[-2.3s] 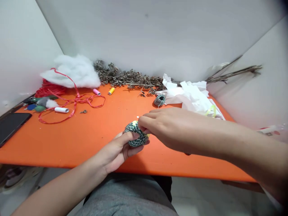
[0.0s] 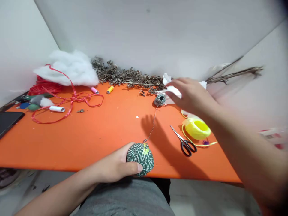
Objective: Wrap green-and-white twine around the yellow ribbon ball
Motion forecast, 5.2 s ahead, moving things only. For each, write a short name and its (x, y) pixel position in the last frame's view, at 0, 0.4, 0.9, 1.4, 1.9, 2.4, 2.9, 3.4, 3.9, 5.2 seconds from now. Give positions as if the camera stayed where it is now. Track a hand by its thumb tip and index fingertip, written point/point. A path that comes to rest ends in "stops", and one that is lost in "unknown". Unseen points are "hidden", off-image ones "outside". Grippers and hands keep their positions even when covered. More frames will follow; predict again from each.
twine-wrapped yellow ribbon ball: (140, 160) (139, 159) (140, 163) (141, 165) (141, 170) (142, 174) (141, 173) (142, 172) (146, 185) (146, 190)
left hand: (145, 167)/(145, 152) (143, 167)/(143, 156) (145, 175)/(143, 162) (148, 171)/(144, 163) (146, 185)/(146, 164) (137, 200)/(144, 155) (132, 192)/(147, 156) (135, 190)/(148, 155) (138, 196)/(153, 168) (135, 185)/(156, 192)
right hand: (167, 94)/(167, 95) (150, 159)/(139, 158) (143, 163)/(140, 162) (144, 163)/(141, 162) (153, 160)/(150, 163) (157, 152)/(151, 155) (161, 156)/(155, 162) (161, 156)/(157, 161) (155, 164)/(154, 166) (162, 173)/(159, 176)

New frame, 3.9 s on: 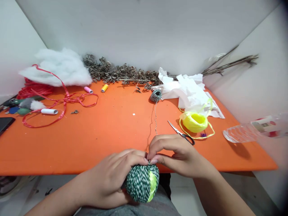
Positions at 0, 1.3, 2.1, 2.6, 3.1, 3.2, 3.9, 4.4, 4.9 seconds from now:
twine-wrapped yellow ribbon ball: (143, 182) (142, 188) hidden hidden (113, 173) (110, 153) (119, 135) (118, 134) (116, 132)
left hand: (136, 194)/(149, 165) (132, 184)/(153, 189) unknown
right hand: (151, 161)/(149, 163) (157, 170)/(155, 174) (160, 171)/(157, 180) (154, 173)/(150, 179) (148, 159)/(138, 163) (144, 157)/(134, 159) (132, 151)/(127, 151) (134, 154)/(130, 156) (128, 150)/(127, 154)

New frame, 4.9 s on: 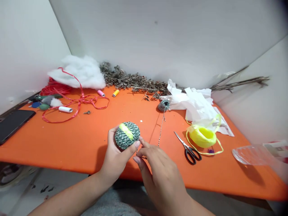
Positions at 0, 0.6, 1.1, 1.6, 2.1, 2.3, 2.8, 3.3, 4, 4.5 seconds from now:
twine-wrapped yellow ribbon ball: (127, 136) (128, 132) (129, 131) (130, 130) (133, 127) (134, 126) (134, 125) (141, 137) (143, 147) (145, 159)
left hand: (138, 141)/(124, 129) (137, 139)/(124, 126) (139, 136)/(126, 124) (137, 134)/(127, 124) (144, 133)/(129, 121) (144, 131)/(129, 120) (143, 131)/(130, 118) (145, 147)/(141, 130) (147, 160)/(144, 141) (144, 176)/(149, 147)
right hand: (139, 156)/(137, 160) (138, 151)/(138, 155) (139, 152)/(137, 156) (142, 151)/(140, 155) (144, 132)/(145, 138) (143, 132)/(144, 137) (142, 132)/(143, 137) (154, 142)/(155, 148) (154, 144)/(149, 151) (157, 151)/(154, 160)

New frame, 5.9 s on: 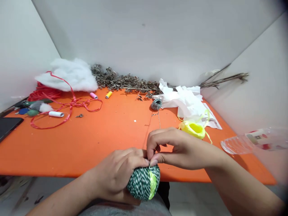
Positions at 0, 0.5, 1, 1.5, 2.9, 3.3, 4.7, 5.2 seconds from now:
twine-wrapped yellow ribbon ball: (144, 181) (143, 181) (144, 182) (143, 195) (137, 201) hidden (133, 146) (138, 165)
left hand: (145, 199)/(151, 167) (144, 196)/(150, 167) (145, 182)/(152, 177) outside/(150, 184) (132, 208)/(136, 192) unknown
right hand: (151, 166)/(151, 163) (151, 160)/(151, 164) (153, 168)/(154, 172) (157, 181)/(156, 184) (154, 175)/(146, 178) (148, 162)/(137, 157) (137, 139)/(138, 144) (137, 165)/(140, 165)

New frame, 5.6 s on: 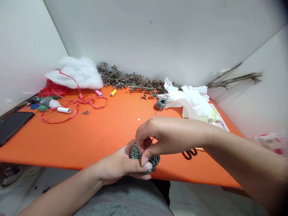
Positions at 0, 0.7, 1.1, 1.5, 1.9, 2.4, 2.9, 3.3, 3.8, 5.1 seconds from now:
twine-wrapped yellow ribbon ball: (144, 157) (142, 154) (145, 162) (144, 162) (145, 169) (146, 175) (147, 172) (149, 181) (148, 183) hidden
left hand: (154, 167)/(150, 151) (151, 162)/(146, 141) (150, 176)/(147, 149) (147, 183)/(147, 149) (140, 189)/(150, 154) (141, 189)/(152, 160) (144, 186)/(152, 158) (147, 194)/(156, 170) (146, 199)/(156, 181) unknown
right hand: (143, 160)/(147, 156) (150, 151)/(149, 155) (151, 150)/(151, 159) (151, 156)/(152, 157) (153, 157)/(153, 157) (156, 162)/(156, 161) (158, 156)/(159, 162) (159, 165)/(160, 168) (160, 161)/(159, 170) (164, 175)/(161, 178)

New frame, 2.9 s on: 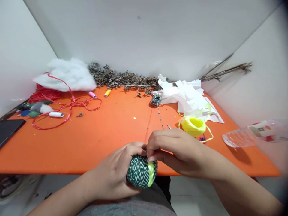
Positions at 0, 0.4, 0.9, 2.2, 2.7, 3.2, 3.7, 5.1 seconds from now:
twine-wrapped yellow ribbon ball: (142, 170) (143, 179) (142, 182) hidden hidden hidden (125, 138) (129, 126)
left hand: (140, 184)/(145, 156) (142, 192)/(149, 167) (142, 198)/(149, 179) unknown
right hand: (150, 153)/(151, 160) (151, 162)/(152, 166) (152, 159)/(151, 167) (154, 173)/(152, 176) (154, 181)/(151, 184) (149, 160)/(139, 160) (142, 143)/(142, 146) (135, 127)/(137, 132)

